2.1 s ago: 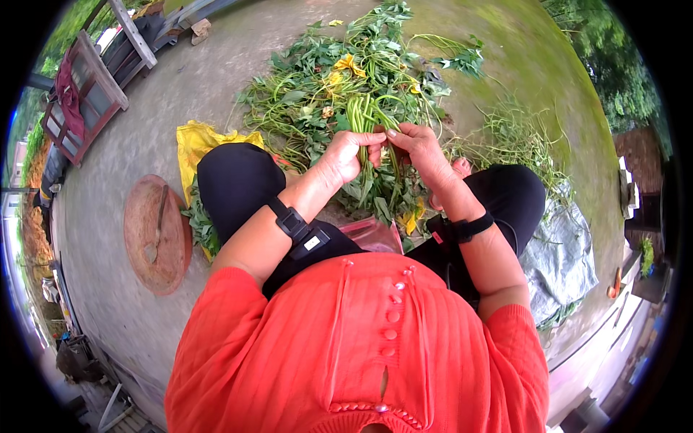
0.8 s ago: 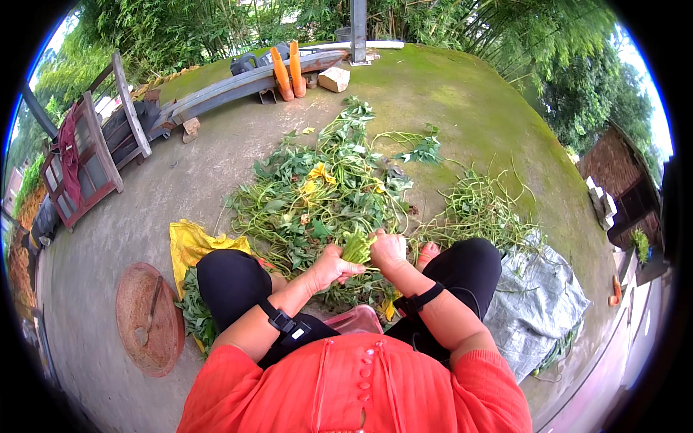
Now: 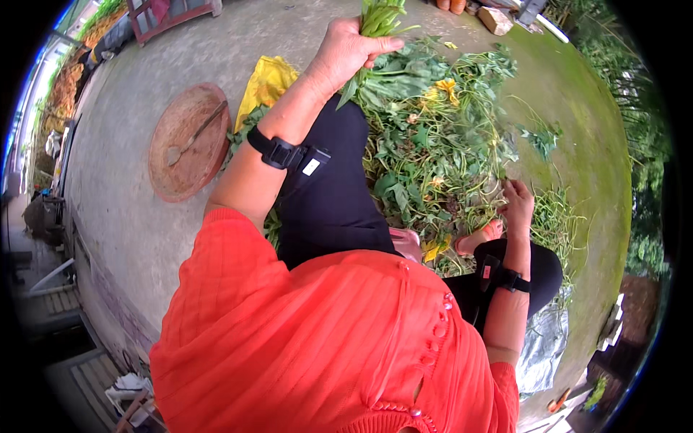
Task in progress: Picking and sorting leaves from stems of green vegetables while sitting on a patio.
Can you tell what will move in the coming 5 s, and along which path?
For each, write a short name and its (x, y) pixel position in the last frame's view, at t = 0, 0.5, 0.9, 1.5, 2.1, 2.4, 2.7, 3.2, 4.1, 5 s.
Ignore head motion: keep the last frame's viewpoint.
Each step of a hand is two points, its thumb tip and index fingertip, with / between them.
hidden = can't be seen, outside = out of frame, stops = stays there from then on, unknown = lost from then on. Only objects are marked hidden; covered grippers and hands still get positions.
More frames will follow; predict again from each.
thick bunch of leafy green stems: (377, 56) (266, 148) (274, 153) hidden hidden hidden hidden hidden hidden hidden
long green vine with yellowed leaves: (494, 195) (483, 200) (507, 159) (599, 158) (496, 81) (512, 119) (487, 125) (505, 136) (482, 190) (493, 195)
left hand: (397, 48)/(383, 51) (284, 145)/(273, 140) (293, 169)/(282, 147) (476, 127)/(507, 87) (499, 20)/(495, 46) outside/(522, 26) (485, 29)/(490, 47) (467, 61)/(470, 72) (444, 136)/(438, 138) (435, 138)/(428, 138)
right hand: (506, 181)/(503, 180) (493, 184)/(492, 185) (550, 154)/(543, 152) unknown

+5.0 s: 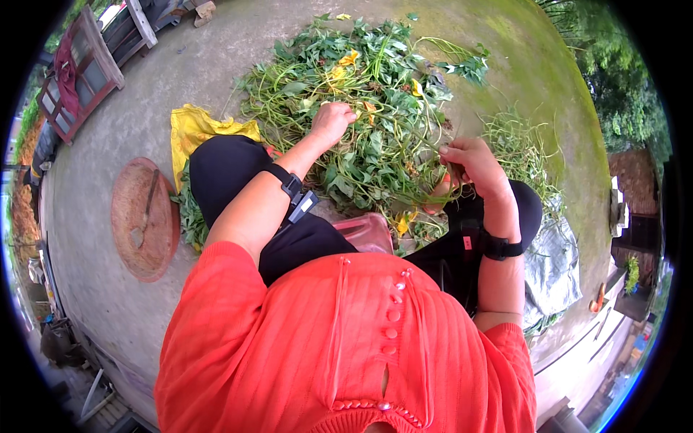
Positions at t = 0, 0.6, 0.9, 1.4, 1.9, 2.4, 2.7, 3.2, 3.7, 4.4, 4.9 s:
long green vine with yellowed leaves: (433, 152) (436, 133) (423, 138) (421, 141) (435, 150) (418, 141) (397, 140) (445, 134) (436, 146) (425, 153) (450, 144)
small bunch of leafy green stems: hidden (367, 110) (390, 128) (395, 132) (352, 120) (372, 111) (378, 124) (339, 91) (386, 137) (397, 140) (342, 100)
left hand: (357, 116)/(351, 119) (374, 103)/(381, 107) (398, 119)/(400, 131) (405, 117)/(412, 125) (367, 121)/(359, 128) (389, 101)/(398, 105) (396, 104)/(403, 114) (346, 92)/(337, 92) (406, 131)/(412, 130) (413, 142)/(411, 139) (358, 92)/(357, 102)
right hand: (445, 151)/(445, 158) (445, 136)/(437, 137) (427, 140)/(421, 144) (428, 133)/(421, 137) (438, 130)/(430, 135) (432, 136)/(429, 140) (385, 157)/(384, 154) (443, 134)/(444, 141) (442, 127)/(436, 131) (424, 136)/(421, 147) (459, 121)/(452, 127)

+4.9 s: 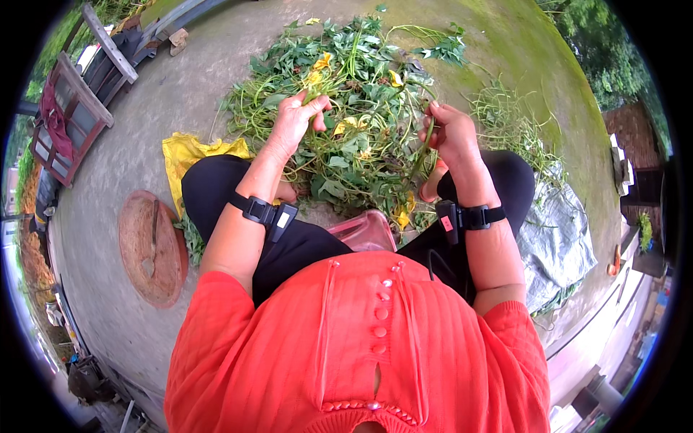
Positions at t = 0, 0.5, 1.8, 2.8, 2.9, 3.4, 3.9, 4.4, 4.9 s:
long green vine with yellowed leaves: (429, 130) (386, 118) (389, 118) (420, 108) (422, 110) (386, 118) (377, 134) (387, 138) (385, 142)
small bunch of leafy green stems: (312, 106) (364, 134) (299, 98) (264, 85) (255, 83) (343, 112) (358, 153) (348, 168) (352, 166)
left hand: (326, 95)/(327, 105) (379, 136)/(375, 136) (314, 92)/(315, 98) (266, 78)/(263, 77) (255, 76)/(251, 77) (352, 106)/(355, 108) (369, 123)/(373, 125) (369, 154)/(367, 153) (363, 138)/(361, 137)
right hand: (434, 105)/(428, 112) (400, 113)/(396, 110) (405, 123)/(404, 125) (428, 113)/(426, 115) (428, 113)/(427, 115) (393, 123)/(386, 130) (375, 142)/(376, 151) (386, 133)/(390, 144) (389, 155)/(391, 129)

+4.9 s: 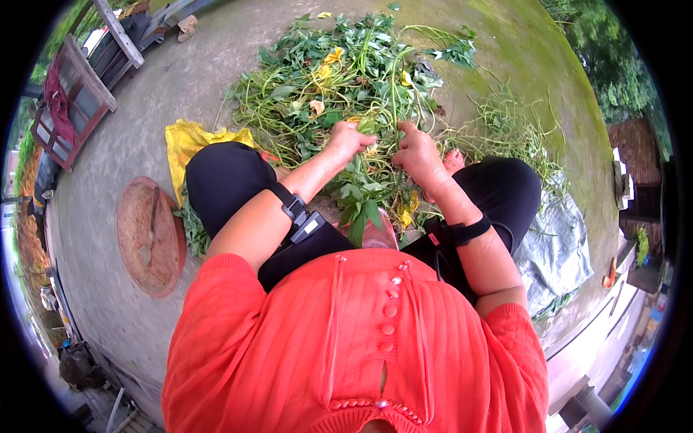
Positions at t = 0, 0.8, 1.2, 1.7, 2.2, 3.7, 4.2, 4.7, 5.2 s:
long green vine with yellowed leaves: (395, 141) (396, 145) (398, 144) (405, 143) (431, 131) (515, 42) (447, 45) (479, 64) (563, 95)
small bunch of leafy green stems: (361, 162) (357, 154) (336, 118) (383, 155) (225, 72) hidden hidden hidden hidden
left hand: (373, 135)/(372, 134) (366, 148)/(365, 138) (350, 120)/(344, 115) (393, 161)/(386, 152) (222, 71)/(209, 70) (329, 107)/(338, 64) (374, 55)/(358, 55) (440, 39)/(444, 16) (307, 72)/(310, 70)
right hand: (399, 154)/(402, 127) (404, 145)/(401, 138) (404, 148)/(404, 145) (402, 143)/(398, 139) (433, 121)/(434, 122) unknown

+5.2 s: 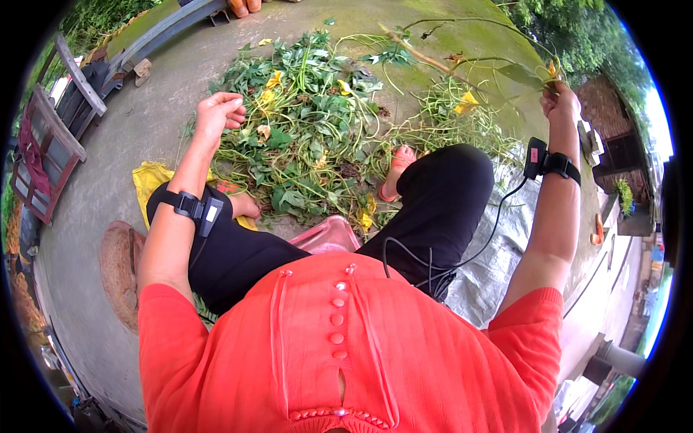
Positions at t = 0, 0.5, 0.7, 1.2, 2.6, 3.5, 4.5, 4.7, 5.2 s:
long green vine with yellowed leaves: (493, 63) (498, 169) (488, 145) hidden hidden hidden hidden hidden hidden
bare brownish vine stem: hidden hidden hidden (534, 169) (396, 94) hidden hidden hidden hidden
tangled heap of leafy vines: (298, 124) (298, 124) (298, 124) (298, 124) (298, 124) (298, 124) (282, 116) (279, 114) (274, 131)
left hand: (238, 100)/(241, 97) (259, 118)/(262, 119) (252, 131)/(254, 133) (276, 166)/(265, 159) (271, 108)/(272, 106) (301, 168)/(301, 171) (275, 135)/(273, 130) (287, 142)/(282, 136) (309, 184)/(311, 177)
right hand: (555, 80)/(548, 80) (511, 157)/(508, 160) (518, 117)/(513, 119) (563, 140)/(577, 152) (440, 62)/(436, 62) (394, 56)/(378, 62) (346, 102)/(345, 106) (345, 101)/(344, 105) (322, 150)/(322, 158)

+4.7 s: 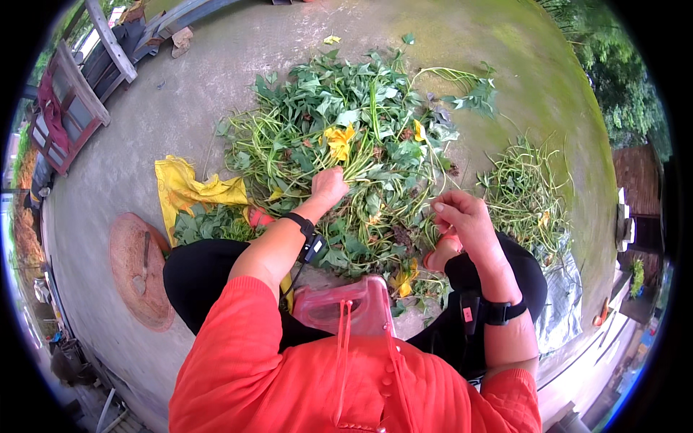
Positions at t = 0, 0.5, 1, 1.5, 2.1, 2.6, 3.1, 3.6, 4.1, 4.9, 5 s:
tangled heap of leafy vines: (341, 157) (348, 246) (360, 319) stops
withered yellow vine piece: hidden (370, 285) (407, 224) (521, 212) (546, 263) (546, 263) (546, 263) hidden hidden hidden hidden
long leafy green vine: hidden hidden hidden hidden hidden (427, 264) (400, 212) (511, 389) (414, 264) (387, 259) (392, 257)
left hand: (342, 187)/(337, 179) (369, 288)/(373, 280) (405, 233)/(412, 220) (362, 194)/(361, 169) (314, 224)/(307, 219) (344, 240)/(349, 237) (372, 209)/(361, 174) (427, 267)/(434, 227) (399, 249)/(393, 246) (376, 221)/(382, 224) (379, 225)/(386, 228)
right hand: (438, 205)/(434, 206) (395, 264)/(389, 259) (428, 269)/(422, 231) (541, 228)/(529, 220) (588, 263)/(588, 257) (447, 251)/(442, 241) (410, 247)/(412, 235) (648, 308)/(612, 304) (470, 240)/(460, 232) (400, 256)/(415, 253) (395, 257)/(413, 251)

